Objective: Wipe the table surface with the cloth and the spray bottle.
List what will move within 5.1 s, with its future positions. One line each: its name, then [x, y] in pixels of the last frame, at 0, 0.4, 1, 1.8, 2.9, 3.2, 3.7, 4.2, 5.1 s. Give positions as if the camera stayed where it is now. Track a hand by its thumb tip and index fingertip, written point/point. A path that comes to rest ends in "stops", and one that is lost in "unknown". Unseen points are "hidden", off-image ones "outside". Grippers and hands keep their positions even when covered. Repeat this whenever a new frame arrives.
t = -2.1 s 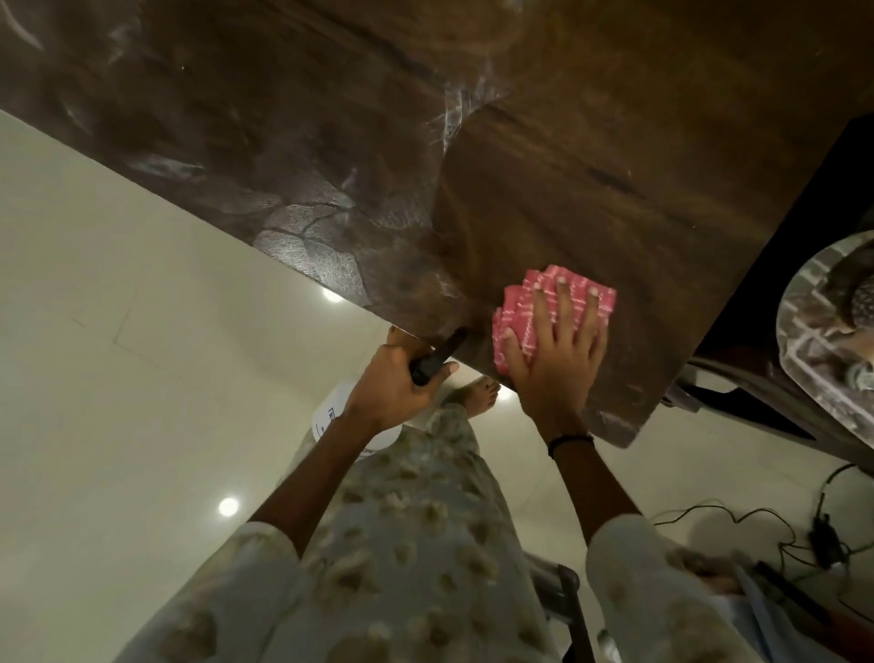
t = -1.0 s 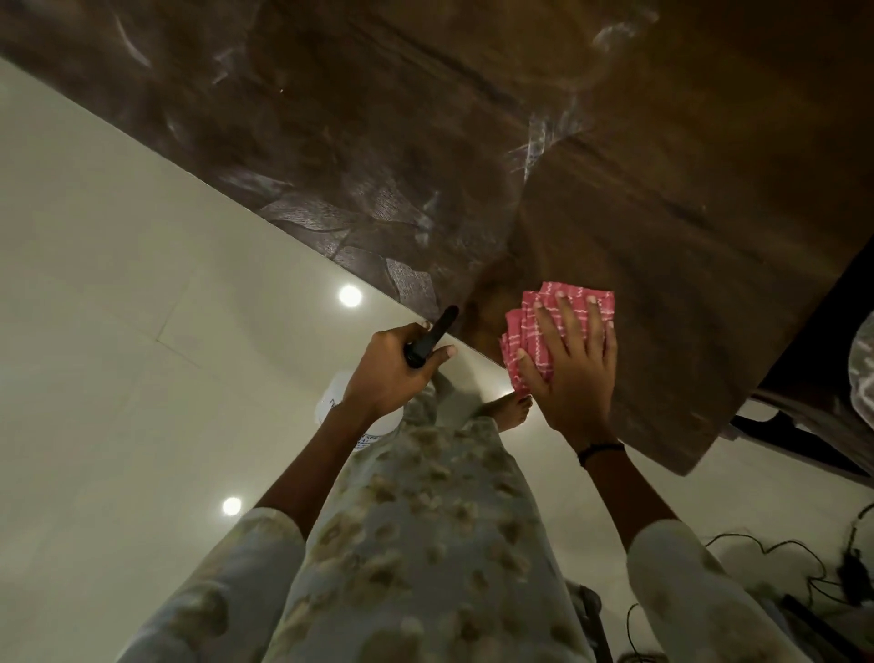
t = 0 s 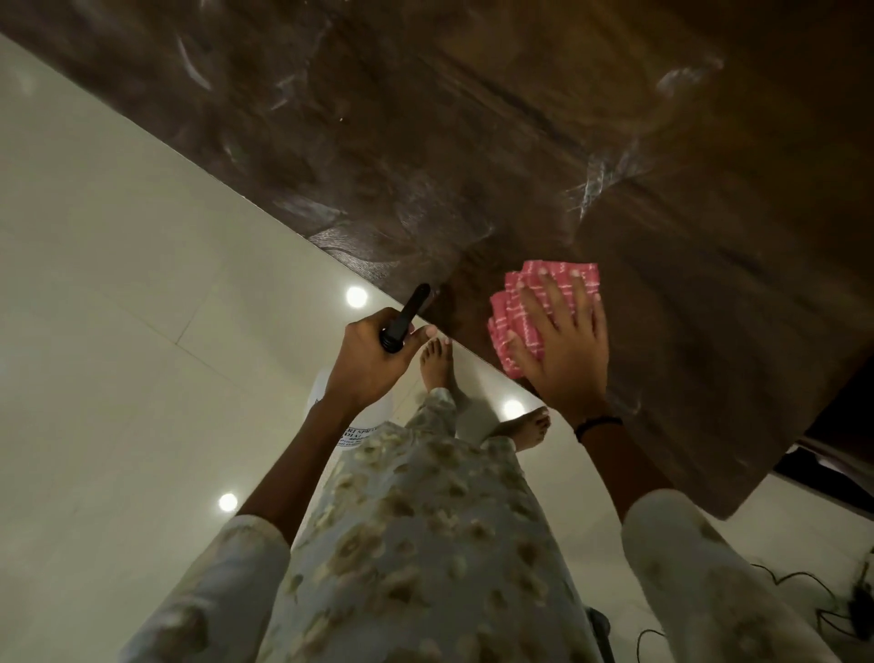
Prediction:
pink checked cloth: [544, 314] [470, 298] [462, 287] [585, 293] [521, 158] [627, 193] [662, 180] [698, 53] [628, 109]
white spray bottle with black nozzle: [366, 375] [349, 366] [347, 336] [472, 269] [431, 243] [469, 218] [576, 158] [551, 133] [541, 53]
left hand: [431, 325]/[412, 336] [414, 316]/[394, 328] [416, 291]/[394, 301] [573, 241]/[554, 227] [498, 193]/[471, 212] [558, 169]/[528, 188] [681, 117]/[656, 126] [644, 75]/[605, 97] [636, 20]/[612, 26]
right hand: [509, 334]/[528, 285] [437, 328]/[448, 275] [434, 319]/[445, 271] [547, 302]/[574, 270] [488, 178]/[497, 140] [590, 210]/[611, 167] [614, 195]/[647, 157] [649, 56]/[690, 17] [588, 121]/[617, 86]

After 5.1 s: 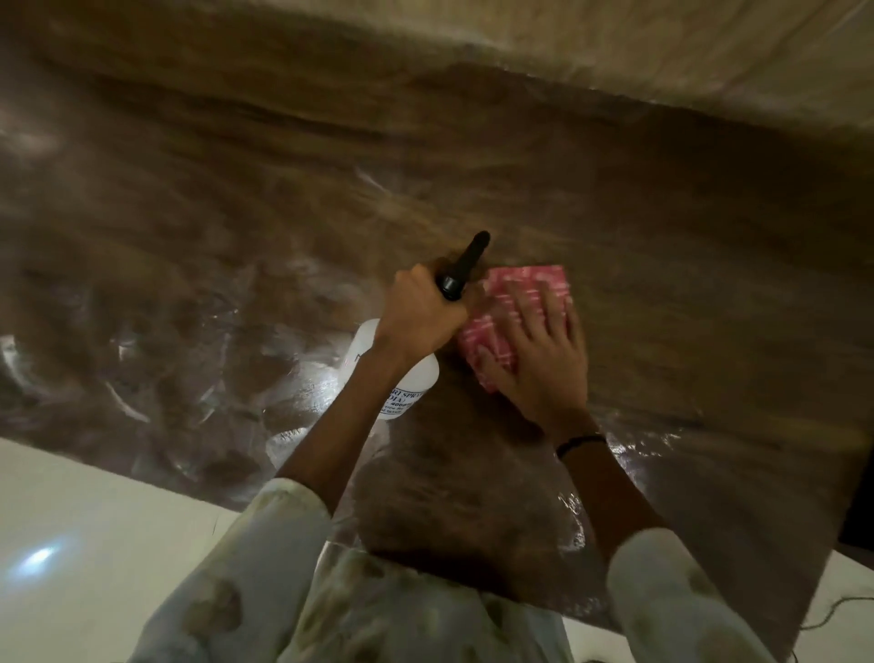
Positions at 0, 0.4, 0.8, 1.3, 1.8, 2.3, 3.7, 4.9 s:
pink checked cloth: [515, 321] [573, 283] [600, 238] [518, 198] [477, 167] [474, 116] [464, 255] [335, 296]
white spray bottle with black nozzle: [407, 339] [456, 285] [449, 280] [383, 286] [325, 272] [294, 251] [248, 381] [215, 464]
left hand: [482, 283]/[464, 289] [542, 236]/[520, 242] [533, 221]/[507, 230] [458, 224]/[435, 238] [399, 206]/[374, 221] [362, 177]/[344, 193] [334, 330]/[301, 344] [282, 413]/[271, 421]
right hand: [481, 348]/[499, 299] [529, 300]/[565, 252] [551, 257]/[588, 206] [485, 226]/[500, 174] [441, 195]/[461, 140] [437, 136]/[461, 81] [428, 272]/[459, 226] [299, 326]/[318, 275]

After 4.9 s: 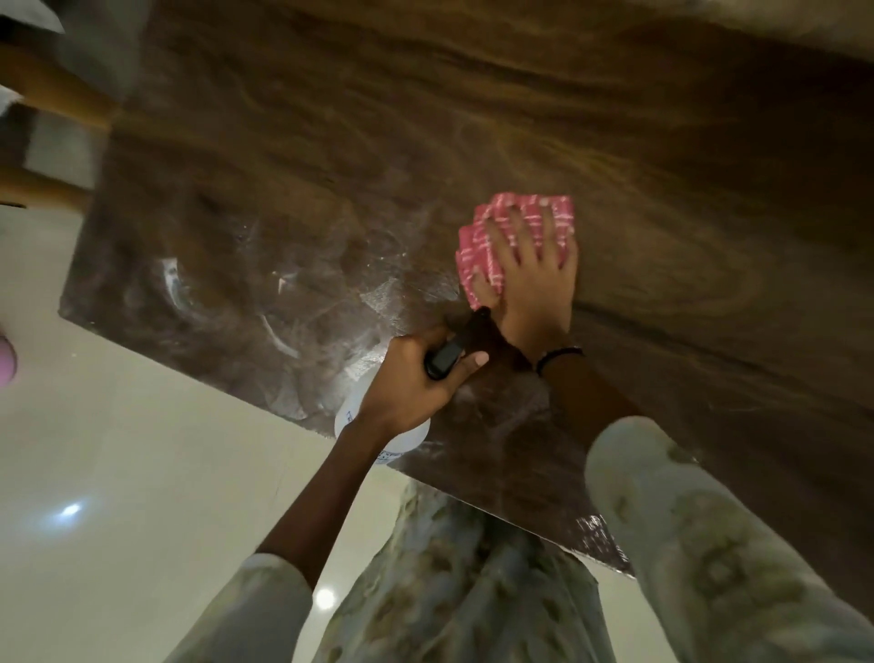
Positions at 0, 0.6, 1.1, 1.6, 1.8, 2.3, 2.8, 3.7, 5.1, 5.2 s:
pink checked cloth: [515, 247] [501, 273] [608, 376] [468, 409] [500, 461] [437, 442] [443, 346] [331, 397] [454, 342] [468, 315]
white spray bottle with black nozzle: [403, 396] [403, 401] [381, 519] [357, 548] [336, 545] [286, 533] [260, 511] [207, 468] [294, 349] [294, 345]
left hand: [484, 351]/[455, 363] [488, 364]/[473, 368] [467, 481]/[459, 442] [420, 488]/[409, 484] [397, 488]/[390, 475] [360, 484]/[331, 500] [336, 463]/[299, 483] [265, 414]/[267, 395] [372, 307]/[350, 317] [368, 299]/[353, 311]
right hand: [475, 275]/[497, 225] [465, 310]/[481, 252] [564, 394]/[598, 346] [435, 443]/[444, 390] [473, 501]/[477, 444] [411, 481]/[417, 426] [404, 367]/[430, 316] [302, 430]/[313, 380] [418, 354]/[448, 309] [430, 328]/[459, 283]

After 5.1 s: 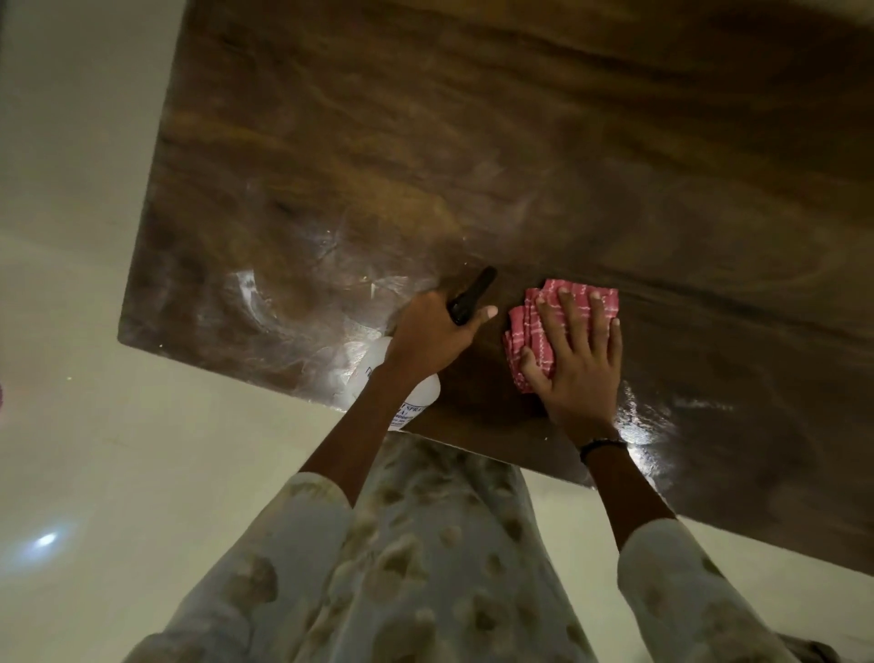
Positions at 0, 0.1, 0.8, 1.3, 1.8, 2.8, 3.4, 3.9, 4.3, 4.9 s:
pink checked cloth: [561, 334] [574, 306] [542, 233] [516, 249] [599, 164] outside [578, 32] outside [482, 35] [402, 25]
white spray bottle with black nozzle: [414, 355] [412, 352] [401, 342] [410, 312] [459, 198] [426, 135] [381, 125] [334, 115] [312, 107] [272, 103]
left hand: [493, 307]/[465, 318] [488, 299]/[464, 312] [460, 279]/[447, 288] [467, 247]/[452, 262] [548, 132]/[512, 134] [498, 66]/[475, 85] [450, 44]/[426, 61] [406, 35]/[380, 50] [386, 30]/[363, 57] [335, 21]/[317, 40]
right hand: [527, 348]/[547, 302] [538, 322]/[558, 275] [505, 257]/[521, 209] [495, 285]/[494, 237] [560, 184]/[583, 134] [556, 19]/outside [542, 53]/[561, 0] outside [458, 69]/[463, 14] [376, 56]/[385, 6]

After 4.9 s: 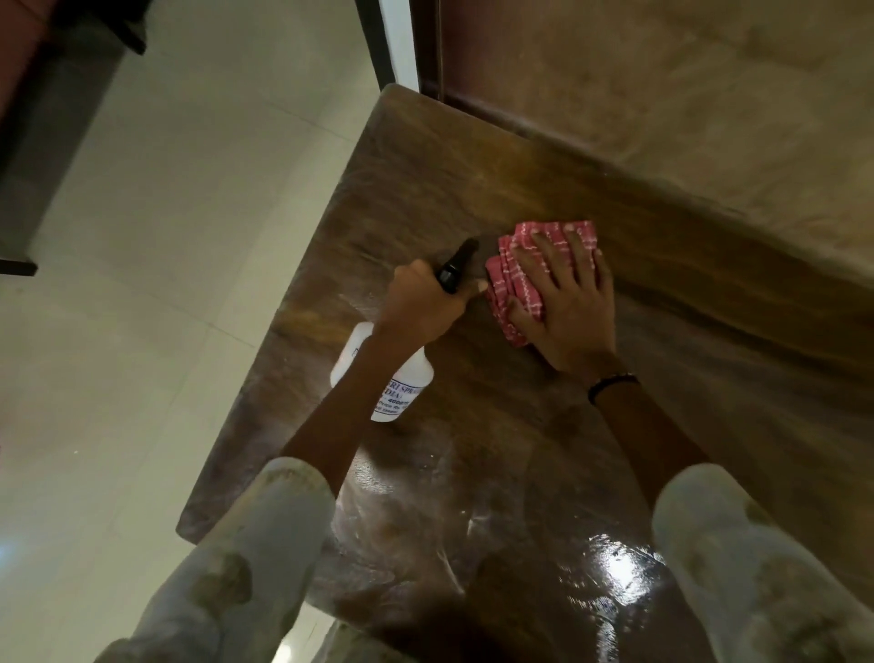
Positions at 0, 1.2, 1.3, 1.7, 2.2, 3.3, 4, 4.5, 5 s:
pink checked cloth: [541, 276] [442, 156] [413, 156] [394, 162] [380, 181] [639, 392] [511, 377] [547, 409] [517, 483]
white spray bottle with black nozzle: [400, 338] [284, 296] [283, 297] [274, 276] [269, 341] [390, 492] [389, 521] [373, 538] [371, 524]
left hand: [484, 280]/[456, 280] [344, 221]/[318, 228] [342, 220]/[317, 229] [336, 199]/[315, 220] [337, 265]/[316, 282] [488, 452]/[453, 450] [472, 463]/[444, 474] [463, 486]/[436, 483] [455, 464]/[432, 471]
right hand: [510, 302]/[523, 250] [403, 176]/[427, 123] [375, 180]/[401, 124] [358, 187]/[377, 132] [358, 212]/[366, 154] [602, 403]/[640, 358] [472, 401]/[496, 350] [504, 425]/[532, 374] [479, 506]/[499, 447]

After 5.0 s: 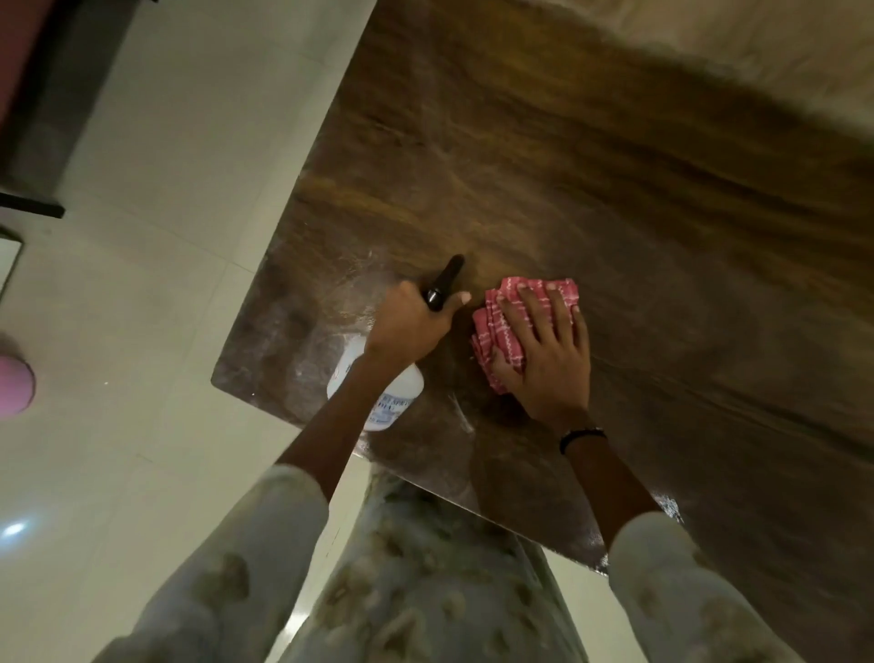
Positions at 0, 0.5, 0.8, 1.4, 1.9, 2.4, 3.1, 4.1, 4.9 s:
pink checked cloth: [526, 329] [544, 200] [430, 186] [410, 125] [372, 204] [352, 280] [447, 376] [357, 358] [377, 290]
white spray bottle with black nozzle: [392, 351] [364, 270] [306, 265] [263, 275] [241, 301] [219, 355] [255, 475] [187, 482] [118, 422]
left hand: [468, 293]/[447, 306] [437, 207]/[414, 215] [375, 210]/[360, 219] [325, 214]/[304, 237] [310, 250]/[299, 262] [296, 308]/[278, 320] [327, 435]/[322, 420] [242, 421]/[222, 446] [166, 355]/[162, 372]
right hand: [491, 350]/[508, 300] [510, 215]/[531, 165] [393, 211]/[414, 164] [370, 147]/[398, 93] [344, 232]/[357, 185] [321, 310]/[335, 263] [403, 384]/[444, 346] [309, 373]/[352, 328] [351, 315]/[366, 261]

